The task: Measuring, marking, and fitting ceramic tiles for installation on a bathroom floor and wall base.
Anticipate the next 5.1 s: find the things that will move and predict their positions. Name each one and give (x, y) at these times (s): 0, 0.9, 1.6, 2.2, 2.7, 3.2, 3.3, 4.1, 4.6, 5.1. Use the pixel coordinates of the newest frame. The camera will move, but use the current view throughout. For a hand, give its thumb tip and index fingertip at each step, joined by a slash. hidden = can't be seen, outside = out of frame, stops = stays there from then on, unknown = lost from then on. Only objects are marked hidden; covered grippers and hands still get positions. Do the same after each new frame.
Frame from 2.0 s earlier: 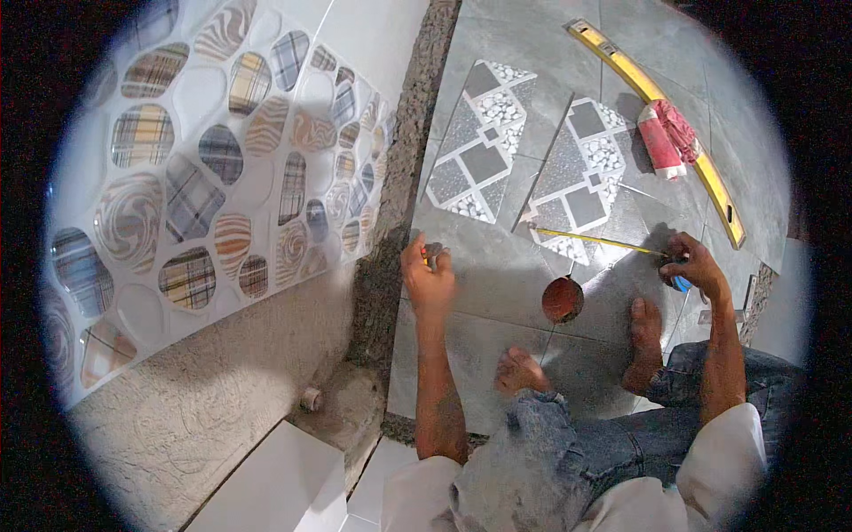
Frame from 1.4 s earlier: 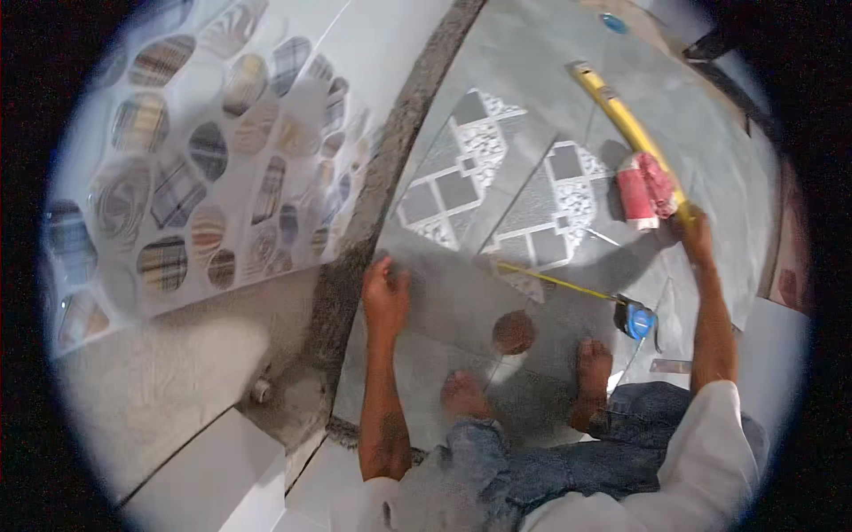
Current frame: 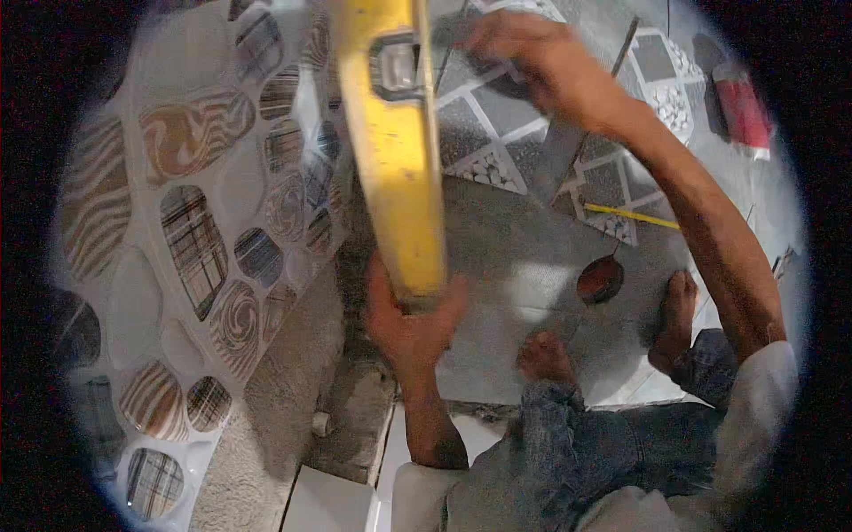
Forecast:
yellow spirit level: (390, 66) (404, 169) (421, 188) (421, 214) (430, 240) (459, 266) stops
yellow pencil: hidden hidden hidden hidden hidden (439, 153) (427, 151) outside outside hidden
grey patterned cut tile: (490, 113) (490, 113) (490, 113) (490, 113) (508, 126) (513, 117) (518, 115) hidden hidden hidden
left hand: (459, 282)/(399, 247) (470, 312)/(418, 296) (475, 314)/(433, 301) (473, 328)/(434, 317) (476, 326)/(418, 315) (469, 142)/(451, 132) (469, 131)/(463, 130) outside unknown
right hand: (518, 63)/(484, 34) (615, 127)/(605, 91) (560, 222)/(576, 174) (567, 186)/(580, 137) (681, 264)/(671, 277) (639, 163)/(662, 148) (614, 121)/(645, 87) unknown

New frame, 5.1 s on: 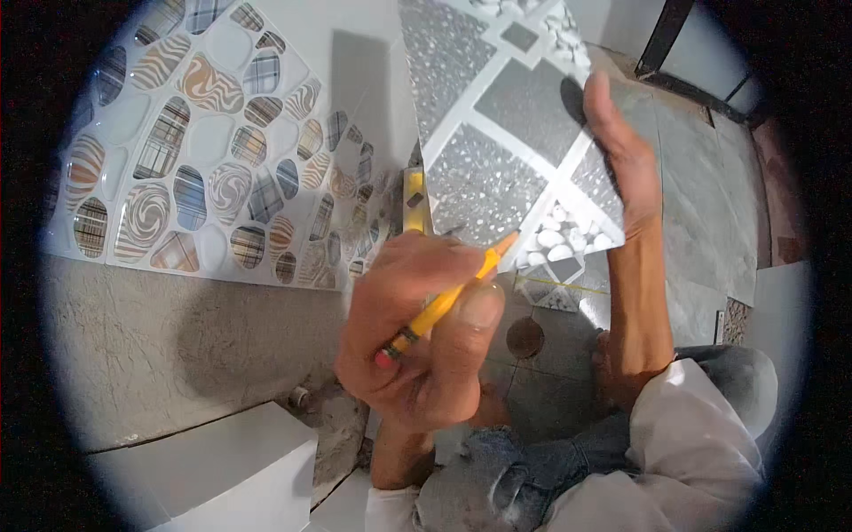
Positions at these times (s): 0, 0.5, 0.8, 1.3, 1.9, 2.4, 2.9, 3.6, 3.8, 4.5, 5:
yellow spirit level: (415, 213) (415, 213) (415, 213) (415, 213) (415, 213) (415, 213) (415, 213) (415, 213) (415, 213) (399, 275) (418, 279)
yellow pencil: (446, 301) (442, 287) (446, 290) (450, 292) (459, 291) (452, 288) (449, 282) (399, 311) hidden hidden hidden
grey patterned cut tile: (513, 113) (519, 113) (517, 125) (517, 128) (517, 133) (508, 146) (508, 139) (489, 153) (485, 199) (486, 209) (484, 198)
left hand: (481, 297)/(456, 263) (468, 283)/(453, 257) (472, 287)/(454, 260) (476, 289)/(461, 263) (482, 285)/(469, 263) (475, 284)/(463, 265) (469, 279)/(462, 262) (402, 317)/(404, 306) (402, 365)/(396, 353) (443, 380)/(409, 368) (442, 373)/(412, 362)
right hand: (637, 96)/(561, 66) (609, 109)/(555, 97) (608, 109)/(550, 98) (612, 110)/(556, 102) (630, 132)/(590, 113) (600, 135)/(545, 128) (590, 142)/(541, 147) (537, 178)/(521, 190) (512, 201)/(502, 218) (502, 207)/(504, 221) (496, 206)/(511, 209)

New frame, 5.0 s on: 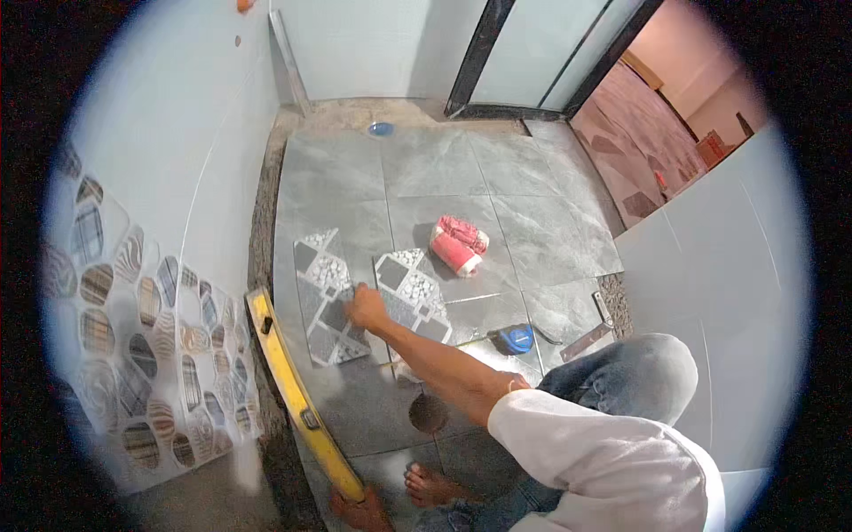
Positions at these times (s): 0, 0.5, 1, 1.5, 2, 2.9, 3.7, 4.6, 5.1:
yellow spirit level: (305, 415) (331, 427) (353, 294) (384, 244) (395, 292) stops
blue tape measure with yellow blade: (516, 339) (516, 339) (519, 341) (458, 412) (410, 430) (402, 428) stops
grey patterned cut tile: (329, 298) (338, 322) stops
left hand: (371, 477)/(338, 480) (388, 503)/(360, 505) (371, 385)/(343, 374) (387, 298)/(369, 289) (362, 483)/(344, 483) (385, 496)/(368, 497) stops
right hand: (343, 301)/(358, 297) (432, 317)/(433, 288) (531, 361)/(513, 332) (481, 418)/(455, 400) (421, 437)/(401, 416) (409, 433)/(395, 415) (406, 433)/(391, 412) stops

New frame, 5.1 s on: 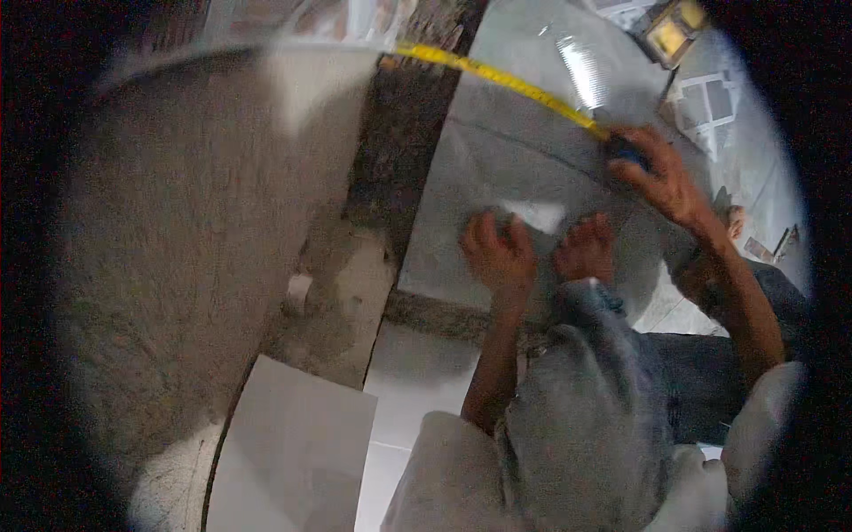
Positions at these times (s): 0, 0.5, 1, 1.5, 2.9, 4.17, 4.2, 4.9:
yellow spirit level: (679, 27) (679, 27) (729, 26) (795, 91) stops
blue tape measure with yellow blade: (627, 154) (758, 159) (768, 150) (760, 149) stops
yellow pencil: hidden hidden hidden (627, 119) (519, 34) (502, 41) (503, 41) hidden
left hand: (515, 220)/(488, 212) (589, 150)/(553, 114) (692, 111)/(673, 76) (645, 118)/(630, 100) (551, 32)/(521, 3) (537, 31)/(512, 9) (538, 32)/(514, 8) (518, 24)/(514, 16)
right hand: (624, 167)/(615, 129) (758, 162)/(741, 128) (770, 154)/(756, 123) (760, 148)/(739, 123) (746, 132)/(727, 103) stops

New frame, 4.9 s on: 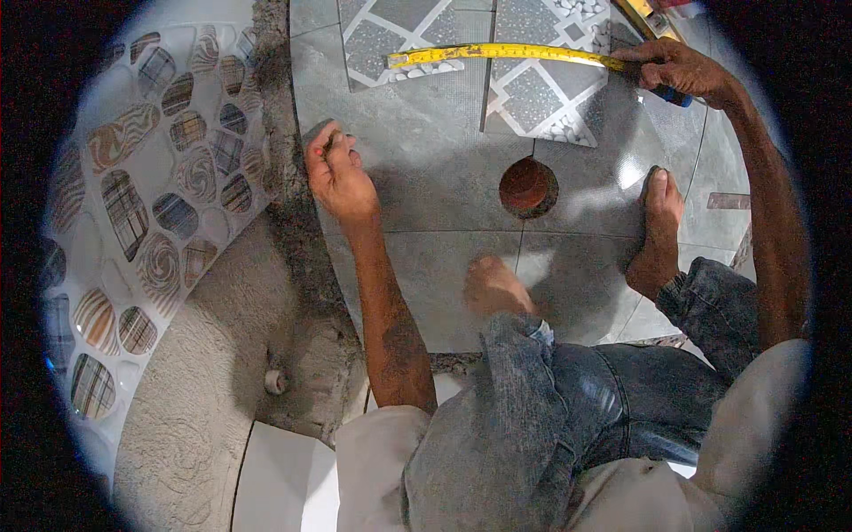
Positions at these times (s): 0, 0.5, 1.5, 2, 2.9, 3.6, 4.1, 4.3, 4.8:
yellow pencil: hidden hidden hidden (321, 152) (331, 111) (362, 64) stops
left hand: (336, 136)/(336, 126) (343, 139)/(338, 127) (329, 136)/(334, 127) (328, 137)/(333, 126) (330, 100)/(346, 101) (375, 57)/(370, 58) (382, 52)/(371, 55) stops

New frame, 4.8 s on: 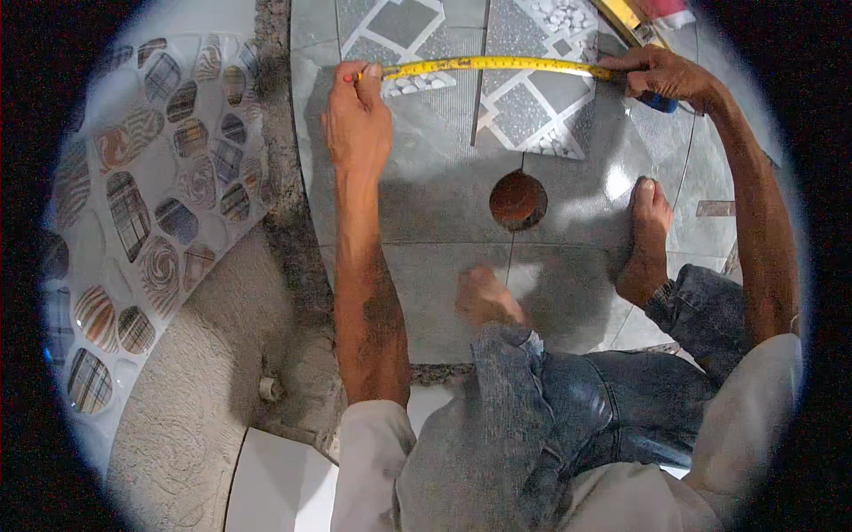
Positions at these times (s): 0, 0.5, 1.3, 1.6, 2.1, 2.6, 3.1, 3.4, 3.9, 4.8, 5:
yellow spirit level: (618, 13) (618, 13) (618, 13) (618, 13) (618, 13) outside outside outside outside outside outside
blue tape measure with yellow blade: (652, 96) (655, 97) (653, 97) (654, 98) (635, 163) (646, 167) stops
yellow pencil: (362, 76) (362, 76) (367, 73) (367, 74) (326, 195) hidden hidden hidden hidden hidden hidden
left hand: (376, 67)/(366, 68) (375, 68)/(368, 71) (379, 67)/(374, 75) (379, 65)/(373, 74) (311, 192)/(328, 184) (370, 216)/(366, 203) (500, 163)/(444, 125) (487, 183)/(422, 139) (458, 180)/(400, 144) (463, 180)/(408, 148) (461, 178)/(408, 146)
right hand: (626, 92)/(606, 68) (628, 96)/(607, 69) (626, 90)/(603, 69) (633, 96)/(609, 70) (648, 188)/(622, 147) outside outside (401, 18)/outside outside outside outside

